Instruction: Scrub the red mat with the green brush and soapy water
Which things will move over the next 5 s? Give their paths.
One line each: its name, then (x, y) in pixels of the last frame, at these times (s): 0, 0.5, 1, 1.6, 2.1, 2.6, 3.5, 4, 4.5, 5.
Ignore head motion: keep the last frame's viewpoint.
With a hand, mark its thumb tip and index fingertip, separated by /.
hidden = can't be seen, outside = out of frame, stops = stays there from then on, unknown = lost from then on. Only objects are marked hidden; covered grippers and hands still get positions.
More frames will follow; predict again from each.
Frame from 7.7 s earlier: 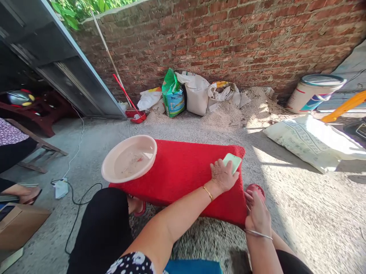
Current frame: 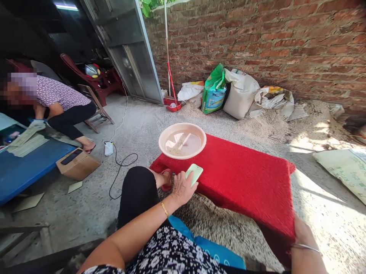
light green scrub brush: (194, 174) (218, 218) (212, 219) (202, 208) (207, 196) (212, 182) (271, 232) (272, 232) (265, 221) (254, 206)
left hand: (197, 185)/(194, 173) (216, 233)/(216, 221) (206, 223)/(211, 219) (200, 211)/(200, 208) (191, 185)/(200, 175) (184, 174)/(192, 167) (192, 174)/(199, 165) (193, 173)/(199, 166) (203, 191)/(211, 172) (206, 190)/(216, 172)

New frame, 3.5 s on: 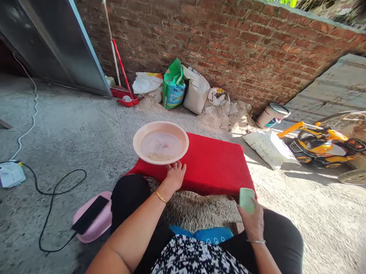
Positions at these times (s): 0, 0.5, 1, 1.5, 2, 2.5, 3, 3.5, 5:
light green scrub brush: (247, 200) (246, 199) (245, 194) (234, 185) (215, 176) (265, 191) (213, 167) (213, 168) (229, 170)
left hand: (180, 176)/(185, 165) (181, 174)/(185, 165) (194, 189)/(198, 168) (195, 187)/(201, 168) (196, 186)/(200, 167) unknown
right hand: (240, 204)/(249, 197) (237, 199)/(248, 194) (238, 194)/(242, 189) (231, 191)/(234, 183) (214, 182)/(217, 174) (257, 189)/(263, 188) (212, 174)/(213, 166) (211, 173)/(213, 166) (227, 174)/(230, 169)

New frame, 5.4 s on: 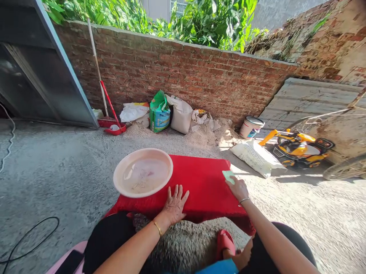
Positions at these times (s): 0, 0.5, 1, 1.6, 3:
light green scrub brush: (229, 177) (235, 170) (221, 174) (218, 172) (242, 176)
left hand: (187, 216)/(188, 192) (188, 217)/(189, 194) (189, 196)/(189, 182) (193, 204)/(193, 190) (193, 202)/(193, 189)
right hand: (227, 180)/(230, 177) (228, 173)/(232, 171) (221, 180)/(222, 175) (218, 177)/(220, 173) (237, 176)/(244, 177)

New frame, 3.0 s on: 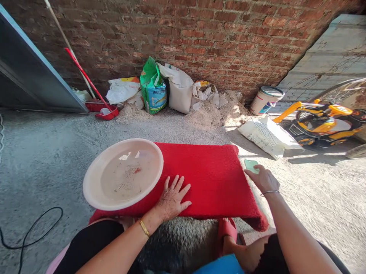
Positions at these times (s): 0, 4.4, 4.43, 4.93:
light green scrub brush: (252, 167) hidden hidden (188, 146)
left hand: (189, 202)/(190, 186) (169, 214)/(175, 197) (170, 214)/(175, 197) (174, 209)/(178, 195)

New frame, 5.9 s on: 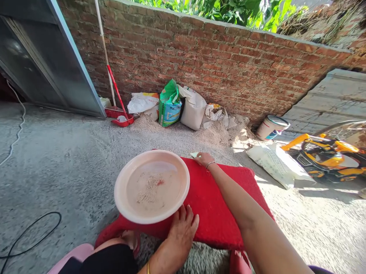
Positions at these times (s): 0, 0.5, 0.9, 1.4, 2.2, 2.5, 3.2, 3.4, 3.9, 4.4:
light green scrub brush: (196, 156) (241, 163) (191, 167) (281, 194) (262, 204) (261, 217) (186, 212) (180, 214) (225, 219) (200, 220)
left hand: (192, 233)/(197, 216) (192, 228)/(197, 215) (189, 235)/(196, 214) (187, 239)/(196, 217) (182, 254)/(191, 232) outside outside outside outside unknown
right hand: (197, 159)/(198, 158) (237, 168)/(241, 168) (189, 174)/(193, 171) (274, 195)/(280, 198) (254, 209)/(261, 208) (256, 224)/(261, 222) (185, 211)/(189, 212) (182, 211)/(185, 208) (223, 219)/(226, 215) (201, 221)/(203, 217)

